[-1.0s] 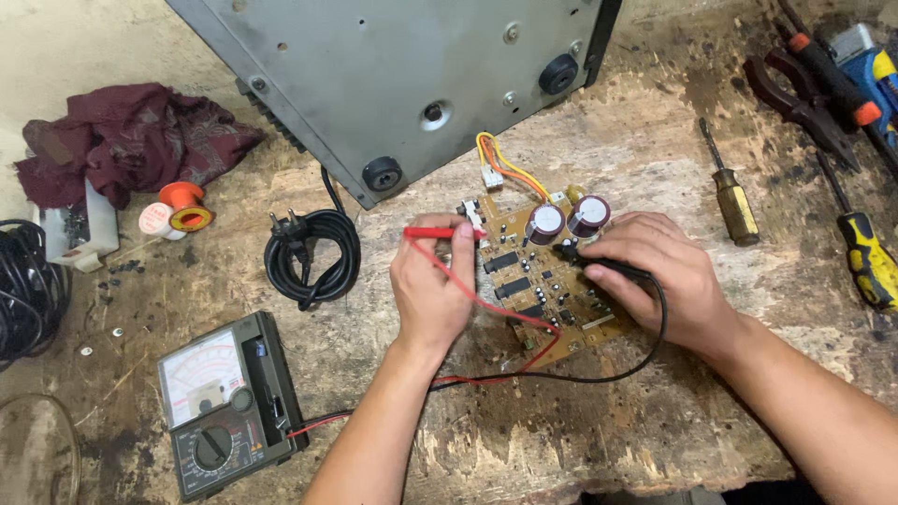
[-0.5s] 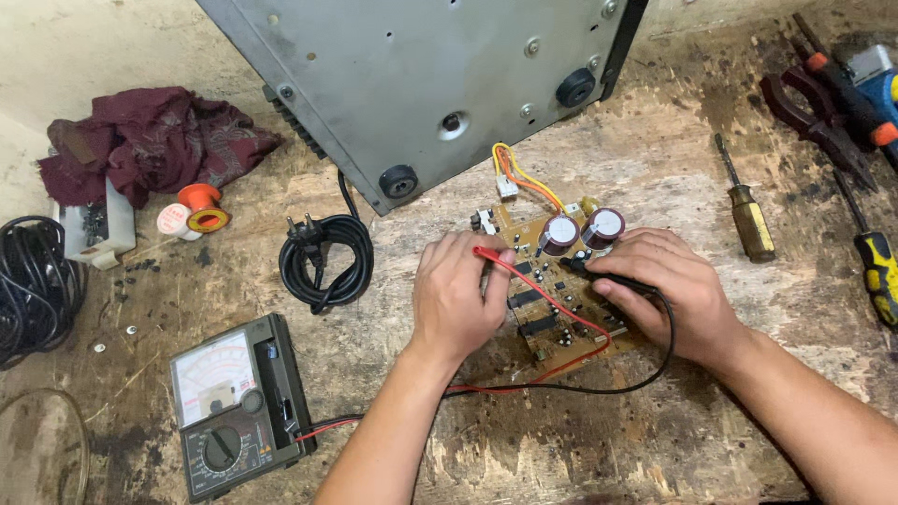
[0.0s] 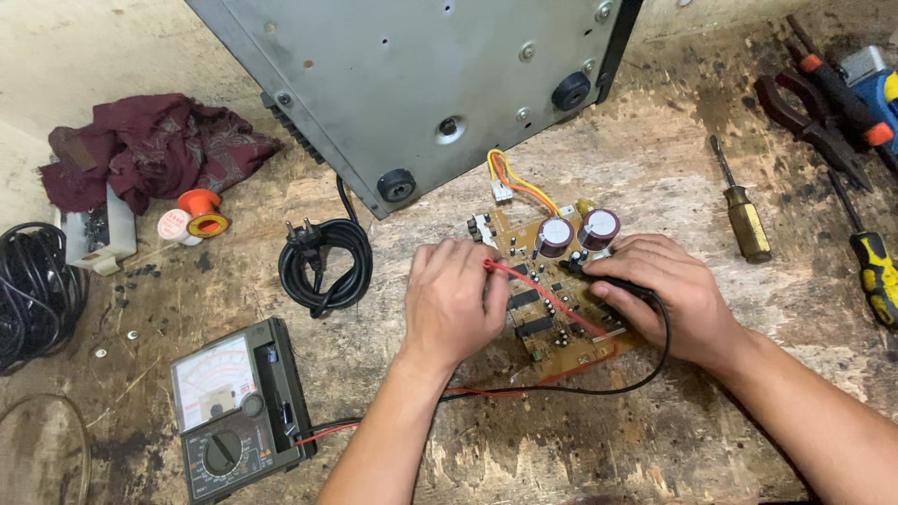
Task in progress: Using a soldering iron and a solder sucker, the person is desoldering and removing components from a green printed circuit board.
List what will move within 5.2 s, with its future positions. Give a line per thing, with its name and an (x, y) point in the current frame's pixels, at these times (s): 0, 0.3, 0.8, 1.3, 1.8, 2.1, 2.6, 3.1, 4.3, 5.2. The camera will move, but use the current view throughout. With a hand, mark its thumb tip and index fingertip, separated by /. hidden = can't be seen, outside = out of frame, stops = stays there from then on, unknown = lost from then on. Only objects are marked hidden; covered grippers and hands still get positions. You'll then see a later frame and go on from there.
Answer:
red multimeter probe: (491, 265) (461, 258) (462, 252) (436, 247) (437, 241) (492, 257) (510, 268) (513, 271) (527, 278) (522, 276)
black multimeter probe: (617, 283) (619, 283) (624, 280) (635, 256) (625, 277) (613, 283) (614, 283) (613, 280) (621, 281) (620, 281)
left hand: (503, 268)/(495, 267) (481, 260)/(482, 260) (482, 257)/(480, 261) (451, 237)/(457, 222) (450, 234)/(453, 210) (513, 258)/(520, 249) (528, 271)/(535, 259) (531, 274)/(535, 263) (543, 280)/(549, 269) (540, 276)/(547, 264)
right hand: (591, 284)/(584, 271) (595, 284)/(586, 270) (602, 282)/(594, 269) (619, 256)/(609, 239) (602, 276)/(594, 264) (593, 288)/(585, 276) (593, 286)/(583, 274) (596, 283)/(585, 272) stops

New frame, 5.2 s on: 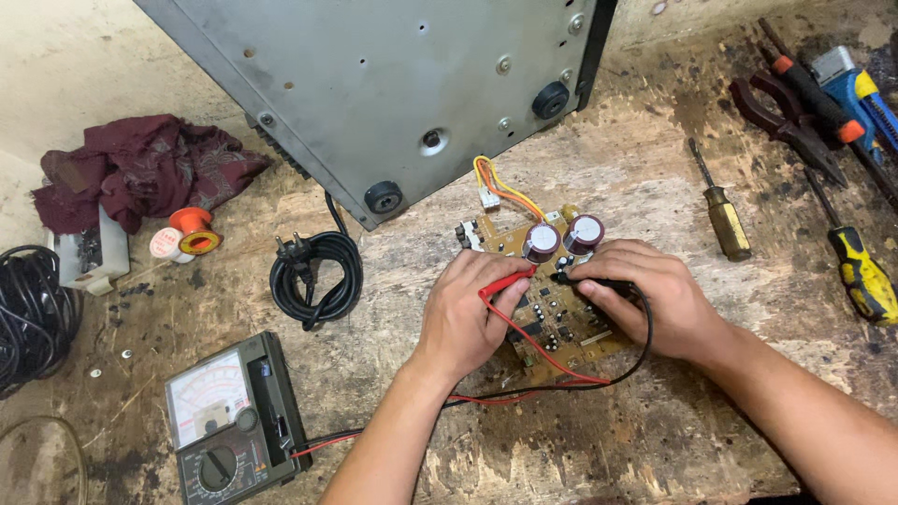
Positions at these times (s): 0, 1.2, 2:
black multimeter probe: (602, 283) (598, 283) (650, 245)
right hand: (581, 284)/(571, 279) (580, 284)/(567, 279) (631, 248)/(627, 233)

